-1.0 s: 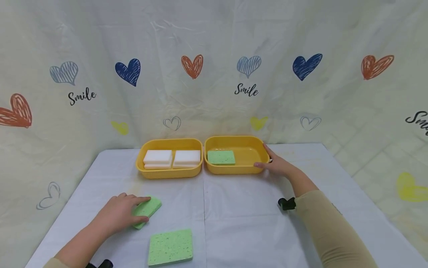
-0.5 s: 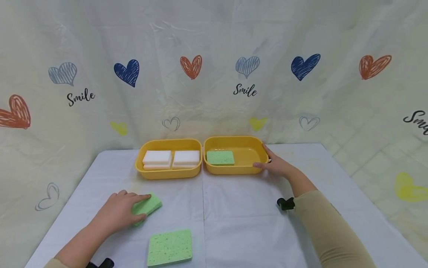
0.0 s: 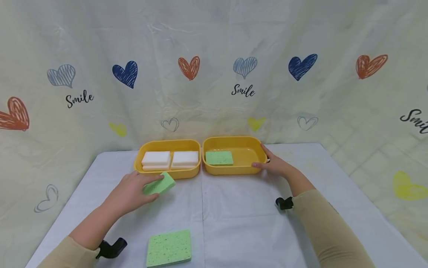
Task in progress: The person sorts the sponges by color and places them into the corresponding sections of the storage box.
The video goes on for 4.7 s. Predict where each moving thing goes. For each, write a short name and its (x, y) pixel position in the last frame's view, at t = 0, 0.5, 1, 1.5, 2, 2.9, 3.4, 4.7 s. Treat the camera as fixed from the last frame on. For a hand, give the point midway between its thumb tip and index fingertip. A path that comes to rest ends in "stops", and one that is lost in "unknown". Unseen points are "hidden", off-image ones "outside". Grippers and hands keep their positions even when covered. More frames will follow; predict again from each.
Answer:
small green sponge: (158, 185) (208, 161) (243, 148) (250, 151) (254, 155) (250, 158) stops
left hand: (166, 187) (213, 163) (247, 150) (253, 153) (257, 159) (254, 155) (238, 162) (188, 236)

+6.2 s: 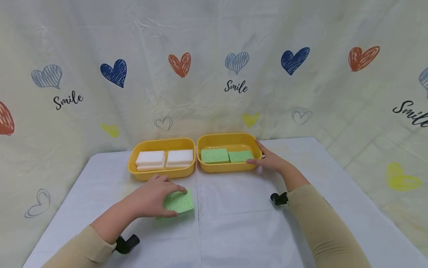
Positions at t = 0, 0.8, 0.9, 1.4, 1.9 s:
large green sponge: (176, 204) (216, 152) (219, 150) (227, 152) (227, 153)
left hand: (188, 206) (225, 154) (229, 151) (237, 153) (238, 149)

